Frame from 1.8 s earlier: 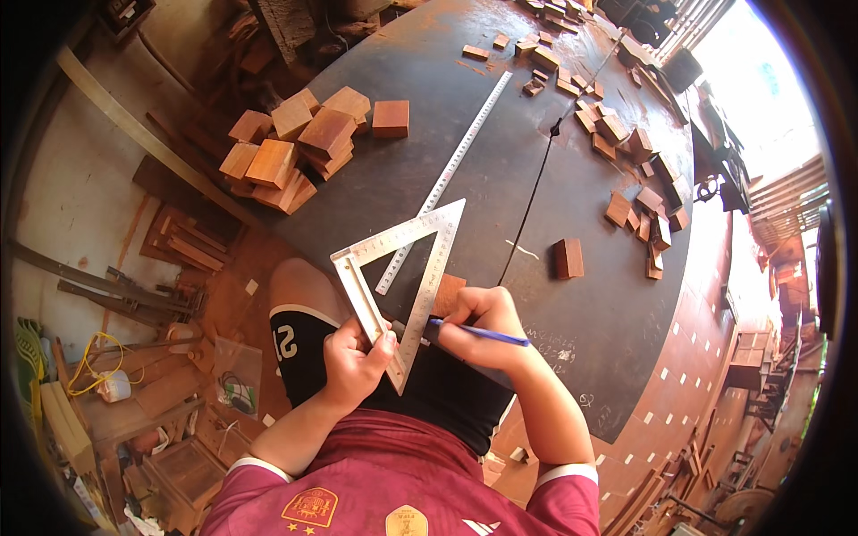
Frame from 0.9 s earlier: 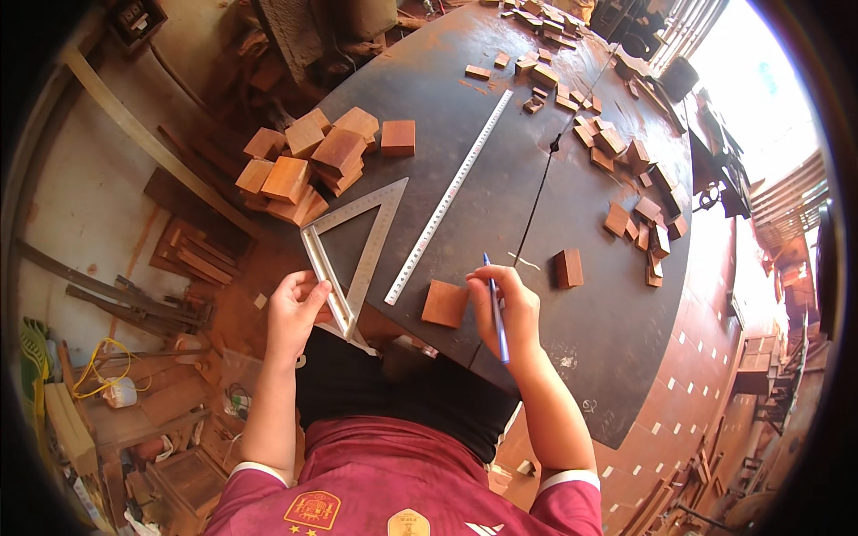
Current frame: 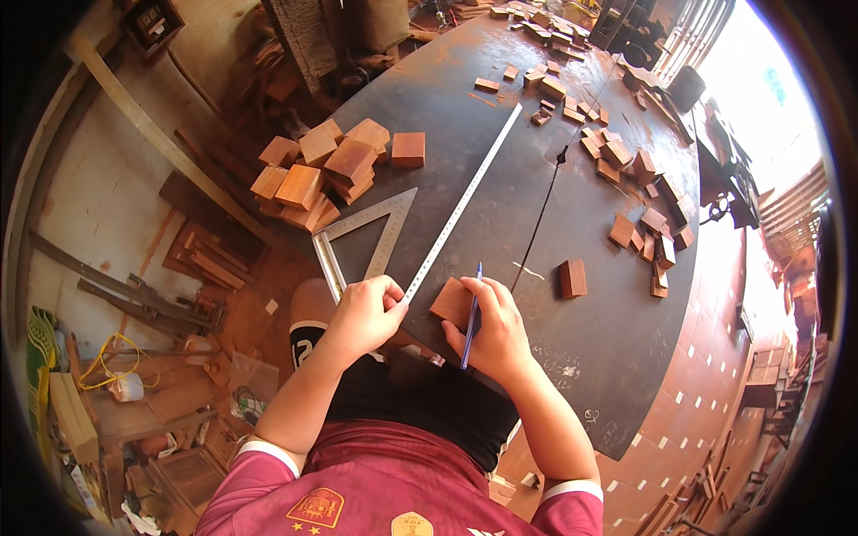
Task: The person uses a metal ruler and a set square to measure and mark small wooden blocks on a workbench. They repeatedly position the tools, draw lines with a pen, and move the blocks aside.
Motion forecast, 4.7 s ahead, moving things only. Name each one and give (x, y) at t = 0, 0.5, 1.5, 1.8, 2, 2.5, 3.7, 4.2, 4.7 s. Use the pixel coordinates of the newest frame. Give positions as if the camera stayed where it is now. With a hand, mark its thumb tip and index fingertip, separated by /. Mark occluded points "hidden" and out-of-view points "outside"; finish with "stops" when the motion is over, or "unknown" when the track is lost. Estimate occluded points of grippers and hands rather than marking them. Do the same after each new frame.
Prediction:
blue ballpoint pen: (472, 318) (463, 328) (460, 336) (459, 336) (459, 336) (483, 337) (481, 329) stops
small square wooden block: (453, 304) (444, 314) (439, 323) stops
left hand: (405, 307)/(396, 299) (412, 316)/(401, 311) (417, 316)/(418, 310) stops
right hand: (452, 326)/(465, 280) (448, 337)/(452, 294) (440, 346)/(446, 305) (440, 347)/(445, 304) (440, 347)/(446, 305) (462, 313)/(458, 297) (450, 314)/(453, 311) (448, 318)/(452, 311) (446, 317)/(457, 316)

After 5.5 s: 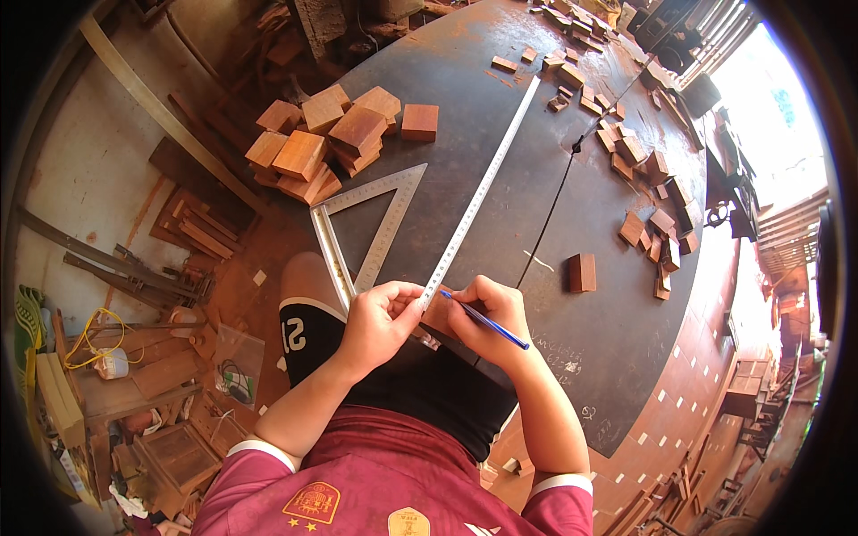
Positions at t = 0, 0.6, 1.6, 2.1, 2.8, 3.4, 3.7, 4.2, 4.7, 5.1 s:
metal triangular set square: (382, 240) (382, 240) (382, 240) (381, 245) (371, 262) (415, 275) (425, 282) (427, 291) stops
blue ballpoint pen: (485, 320) (483, 319) (485, 319) (487, 316) (468, 317) (460, 308) (453, 301) (502, 319) (492, 316) (494, 316)
small square wooden block: (438, 312) (438, 312) (438, 312) (438, 312) (446, 311) (442, 292) (440, 292) (429, 289) stops
left hand: (420, 302)/(424, 293) (422, 301)/(425, 291) (328, 285)/(314, 263) (334, 272)/(344, 278) (330, 335)/(336, 309) (382, 347)/(378, 313) (391, 349)/(384, 321) (386, 343)/(384, 321) (380, 324)/(382, 325) (384, 328)/(386, 329)
right hand: (451, 305)/(464, 302) (450, 305)/(463, 304) (453, 304)/(462, 303) (455, 304)/(462, 303) (444, 346)/(444, 283) (442, 322)/(455, 265) (436, 316)/(449, 261) (463, 288)/(466, 281) stops

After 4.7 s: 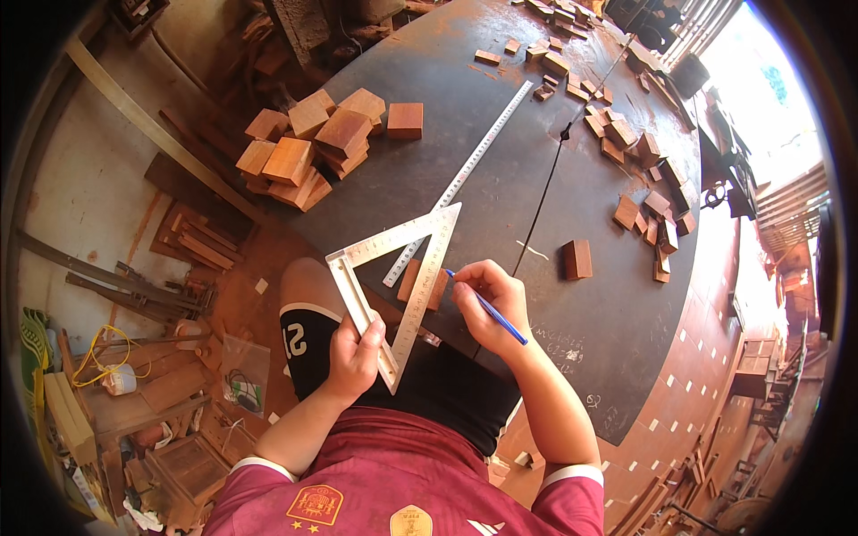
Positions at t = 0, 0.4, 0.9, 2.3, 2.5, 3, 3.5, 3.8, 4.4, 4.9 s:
metal triangular set square: (421, 289) (425, 292) (424, 291) (401, 269) (376, 261) (376, 242) stops
blue ballpoint pen: (488, 308) (490, 308) (487, 307) (514, 301) (481, 304) (500, 293) (535, 299) (497, 300) (485, 288) (478, 295)
small square wooden block: (422, 284) (422, 284) (422, 284) (422, 284) (422, 284) (446, 274) (463, 289) (459, 283) (470, 281) (454, 283)
left hand: (377, 322)/(379, 324) (381, 326)/(384, 327) (382, 327)/(386, 330) (355, 305)/(361, 307) (332, 272)/(338, 279) (345, 288)/(314, 251) (453, 324)/(435, 266) (439, 313)/(431, 258) (331, 275)/(341, 277) (367, 302)/(356, 283)
right hand: (459, 285)/(459, 279) (461, 284)/(459, 279) (458, 286)/(457, 279) (481, 272)/(481, 268) (448, 285)/(459, 270) (455, 288)/(471, 256) (491, 275)/(475, 273) (462, 287)/(482, 265) (462, 311)/(479, 255) (455, 311)/(470, 261)

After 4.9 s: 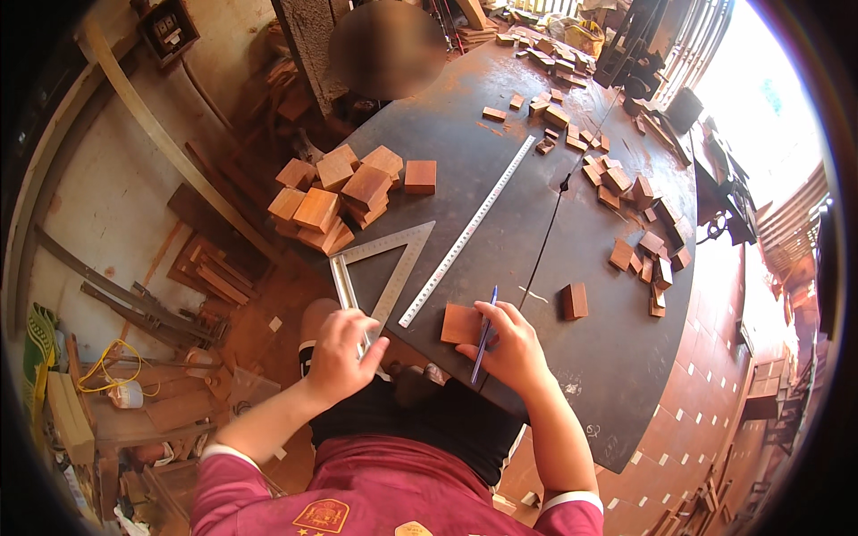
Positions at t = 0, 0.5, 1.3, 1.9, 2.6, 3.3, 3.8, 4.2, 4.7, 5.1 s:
blue ballpoint pen: (484, 335) (480, 335) (467, 349) (468, 352) (480, 353) (493, 354) (487, 357) (480, 359) stops
small square wooden block: (463, 324) (459, 327) (447, 336) stops
left hand: (384, 339)/(375, 322) (418, 315)/(408, 305) (411, 337)/(414, 331) (418, 334)/(419, 331) (416, 339)/(417, 335) (417, 336)/(419, 333) (424, 337)/(422, 336) stops
right hand: (463, 349)/(477, 305) (454, 356)/(479, 305) (460, 360)/(455, 317) (457, 366)/(454, 319) unknown

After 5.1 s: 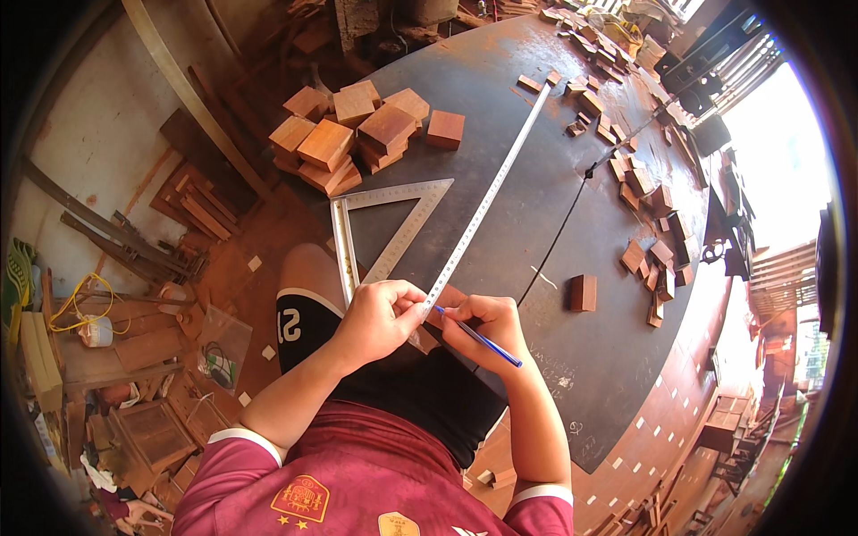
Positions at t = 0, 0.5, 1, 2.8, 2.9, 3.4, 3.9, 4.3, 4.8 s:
right hand: (443, 320)/(454, 323) (454, 312)/(467, 318) (453, 312)/(465, 316) (455, 306)/(464, 311) (454, 306)/(464, 310) (454, 304)/(464, 311) (453, 306)/(464, 315) (449, 322)/(458, 314) (305, 364)/(332, 330)

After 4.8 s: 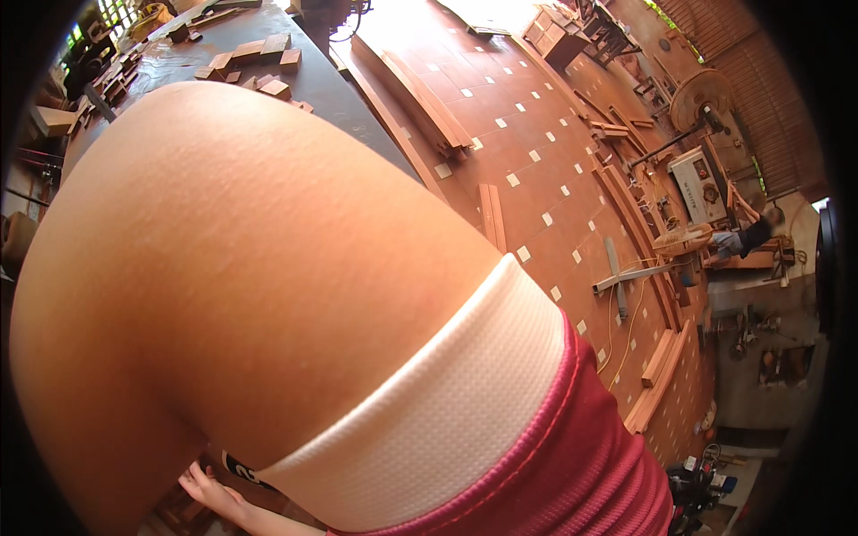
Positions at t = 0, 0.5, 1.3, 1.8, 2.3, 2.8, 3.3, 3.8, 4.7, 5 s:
metal triangular set square: hidden hidden hidden hidden (170, 390) (177, 398) (187, 364) (189, 361) stops
blue ballpoint pen: hidden hidden outside (137, 436) (177, 310) (207, 331) (210, 328) (210, 315) (220, 317) (218, 316)
left hand: (184, 461)/(177, 459) (192, 453)/(180, 434) (173, 435)/(176, 420) (179, 434)/(184, 417) (179, 425)/(189, 421) (205, 443)/(217, 438) (209, 408)/(221, 403) (215, 405)/(227, 399) (222, 402)/(231, 396) (224, 402)/(231, 397)
right hand: (164, 508)/(150, 482) (160, 476)/(152, 451) (130, 448)/(127, 428) (146, 476)/(139, 462) (174, 355)/(154, 334) (223, 371)/(191, 336) (218, 366)/(195, 330) (187, 328)/(191, 321) (198, 333)/(201, 327) (198, 333)/(202, 326)

